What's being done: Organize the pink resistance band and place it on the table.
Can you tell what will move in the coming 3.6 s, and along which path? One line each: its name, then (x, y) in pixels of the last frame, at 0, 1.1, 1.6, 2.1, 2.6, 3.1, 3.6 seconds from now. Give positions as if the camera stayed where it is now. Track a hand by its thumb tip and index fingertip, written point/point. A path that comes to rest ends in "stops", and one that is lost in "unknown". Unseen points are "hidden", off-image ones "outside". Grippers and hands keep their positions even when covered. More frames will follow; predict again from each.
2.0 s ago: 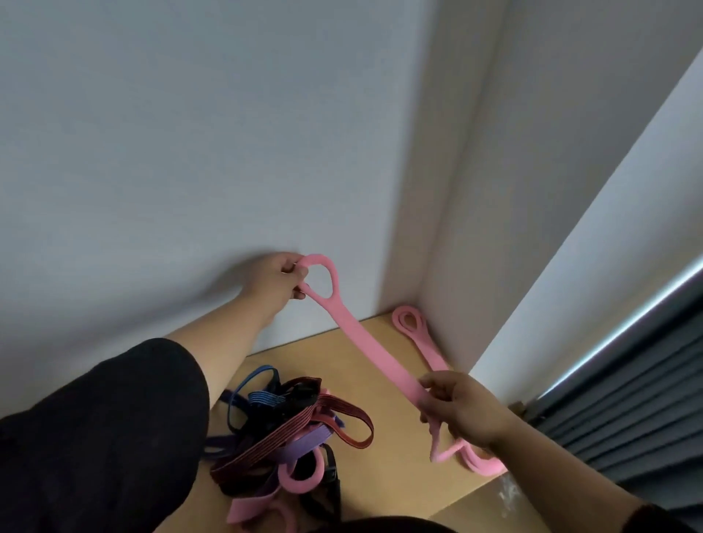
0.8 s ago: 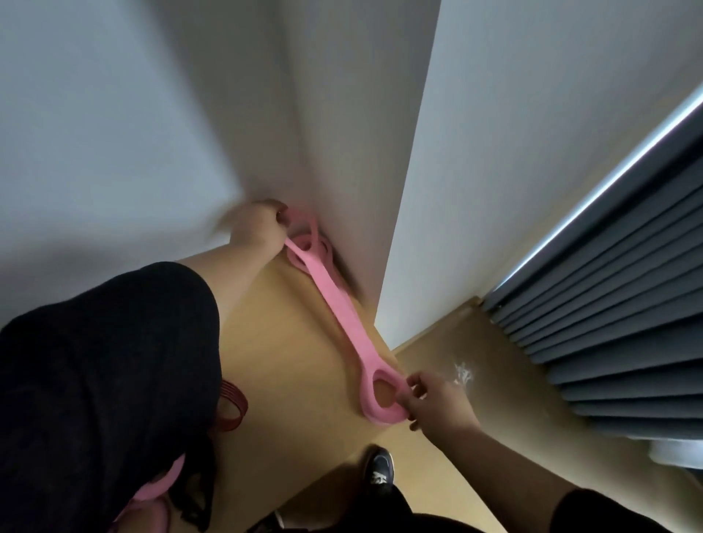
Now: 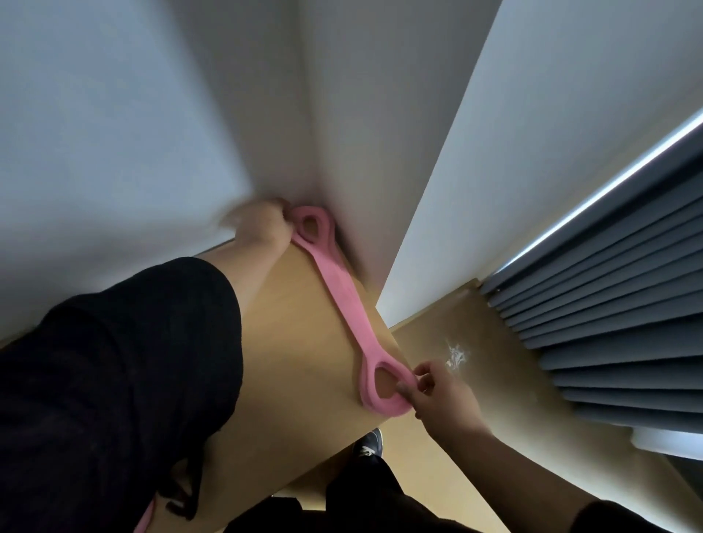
pink figure-eight resistance band: (348, 304) (328, 302) stops
pink figure-eight resistance band: (138, 474) (138, 474) (130, 465) (17, 412) outside outside (85, 309)
left hand: (284, 221)/(285, 209) (52, 397)/(49, 404) (37, 453)/(42, 457) (28, 428)/(29, 376) (32, 374)/(33, 363) (65, 391)/(77, 376) (120, 341)/(110, 358)
right hand: (396, 384)/(413, 380) (155, 405)/(168, 385) (132, 480)/(138, 469) outside/(22, 388) outside outside (10, 100)/outside

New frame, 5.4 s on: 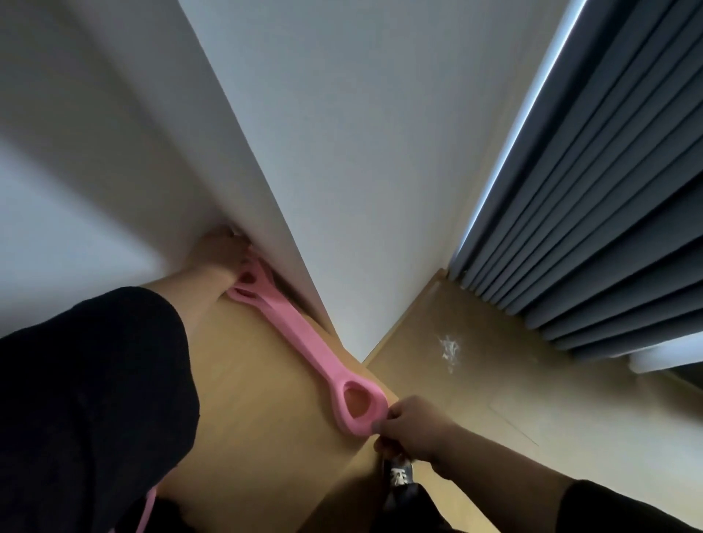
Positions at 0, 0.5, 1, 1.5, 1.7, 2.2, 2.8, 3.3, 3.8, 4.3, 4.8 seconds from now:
pink figure-eight resistance band: (147, 510) (147, 510) (147, 510) (147, 510) (147, 510) outside outside outside (70, 492) (178, 409) (263, 358)
left hand: (245, 257)/(244, 247) (242, 272)/(241, 270) (202, 305)/(204, 304) (40, 460)/(48, 473) outside outside outside outside outside outside (110, 282)/(128, 266)
right hand: (375, 430)/(380, 443) (373, 426)/(387, 449) (333, 426)/(350, 446) (173, 521)/(200, 523) outside outside outside outside outside (216, 507)/(225, 519) (351, 447)/(349, 434)

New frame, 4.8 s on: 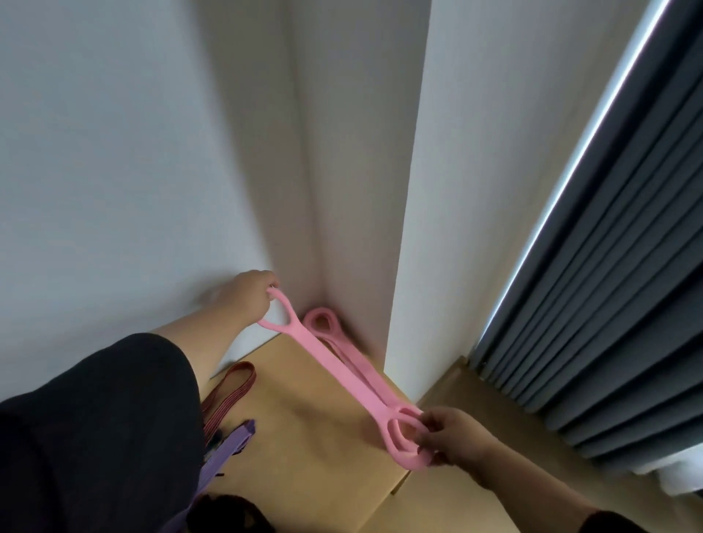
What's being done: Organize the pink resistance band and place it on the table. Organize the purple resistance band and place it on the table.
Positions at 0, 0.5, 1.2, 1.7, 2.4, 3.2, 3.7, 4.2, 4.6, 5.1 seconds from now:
pink figure-eight resistance band: (342, 373) (360, 369) (362, 375) (361, 365) (360, 371) stops
purple resistance band with hooks: (223, 453) (223, 453) (223, 453) (223, 453) (223, 453) (234, 468) (238, 470) (228, 444) (164, 414) (121, 338)
left hand: (264, 291)/(273, 284) (307, 300)/(306, 296) (319, 310)/(318, 304) (306, 323)/(303, 322) (150, 452)/(142, 466) outside/(159, 515) outside/(170, 512) (164, 512)/(172, 494) (90, 446)/(84, 423) (86, 475)/(85, 439)
right hand: (414, 444)/(411, 436) (417, 430)/(431, 420) (413, 430)/(432, 421) (412, 411)/(424, 395) (264, 464)/(277, 436) (233, 519)/(235, 494) (231, 510)/(235, 488) (194, 512)/(186, 477) (151, 468)/(144, 473) (10, 379)/(18, 405)

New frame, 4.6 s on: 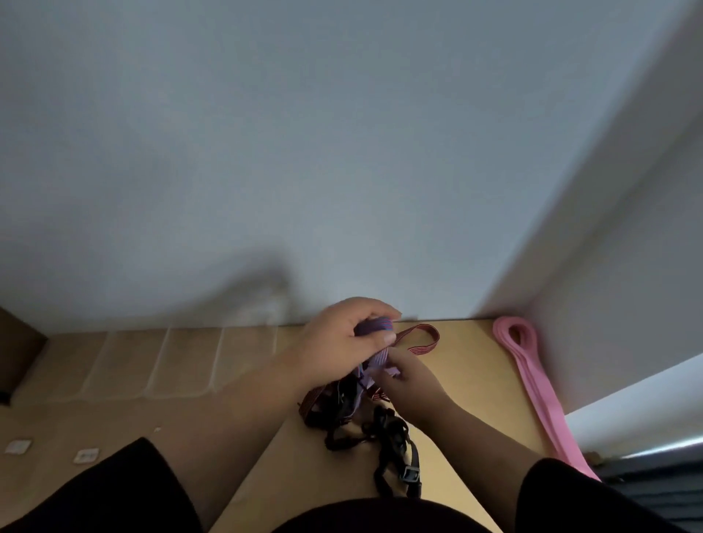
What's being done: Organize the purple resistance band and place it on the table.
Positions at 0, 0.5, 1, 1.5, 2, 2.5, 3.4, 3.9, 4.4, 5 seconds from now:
purple resistance band with hooks: (373, 330) (390, 258) (401, 264) (429, 228) (450, 195) (458, 168) (509, 131) (419, 229) (433, 255) (461, 243)
left hand: (389, 333)/(403, 315) (383, 354)/(380, 325) (437, 387)/(438, 358) (459, 316)/(446, 326) (425, 302)/(400, 324) (414, 313)/(394, 333) (422, 310)/(426, 317) (407, 303)/(402, 303) (380, 314)/(373, 316) (383, 314)/(363, 326)
right hand: (374, 369)/(367, 369) (397, 257)/(401, 280) (383, 282)/(389, 270) (433, 231)/(413, 179) (452, 207)/(473, 206) (462, 178)/(481, 132) (528, 164)/(557, 195) (427, 349)/(425, 347) (416, 381)/(402, 369) (466, 277)/(498, 311)

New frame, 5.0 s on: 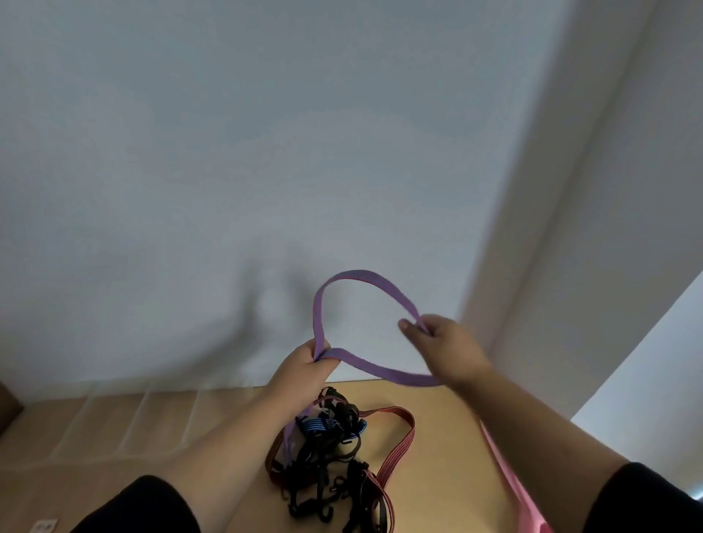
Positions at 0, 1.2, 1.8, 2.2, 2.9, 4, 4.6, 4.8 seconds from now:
purple resistance band with hooks: (395, 295) (372, 395) (386, 417) (400, 402) (400, 319) (427, 373) (506, 394) (499, 415)
left hand: (339, 355)/(323, 365) (270, 414)/(262, 419) (266, 404)/(247, 412) (339, 350)/(309, 349) (372, 350)/(353, 353) (467, 471)/(474, 430) (441, 413)/(443, 403) (436, 396)/(444, 393)
right hand: (399, 320)/(425, 345) (437, 359)/(452, 378) (478, 424)/(483, 420) (463, 497)/(473, 482) (385, 334)/(399, 339) (427, 323)/(458, 336) (530, 404)/(531, 399) (513, 461)/(514, 462)

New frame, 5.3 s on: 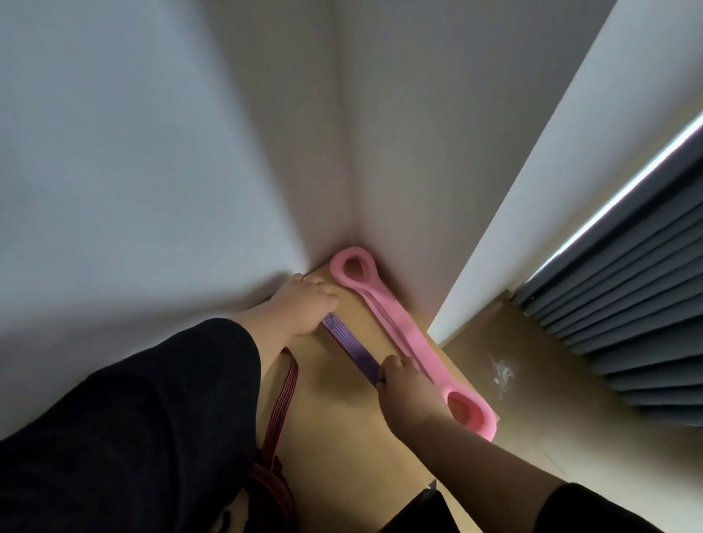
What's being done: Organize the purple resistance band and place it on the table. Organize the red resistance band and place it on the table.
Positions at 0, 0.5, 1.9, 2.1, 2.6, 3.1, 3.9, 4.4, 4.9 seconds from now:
purple resistance band with hooks: (354, 347) (354, 347) (325, 423) stops
red striped resistance band: (279, 415) (279, 415) (213, 391) (212, 430) (141, 419) outside outside outside outside
left hand: (315, 309)/(325, 307) (319, 306)/(330, 297) (217, 487)/(225, 462) (192, 469)/(194, 467) (108, 473)/(102, 472) (74, 507)/(51, 513) outside outside outside
right hand: (385, 378)/(383, 372) (398, 401)/(389, 389) (239, 476)/(225, 459) (219, 453)/(188, 453) (122, 460)/(115, 463) outside outside outside unknown

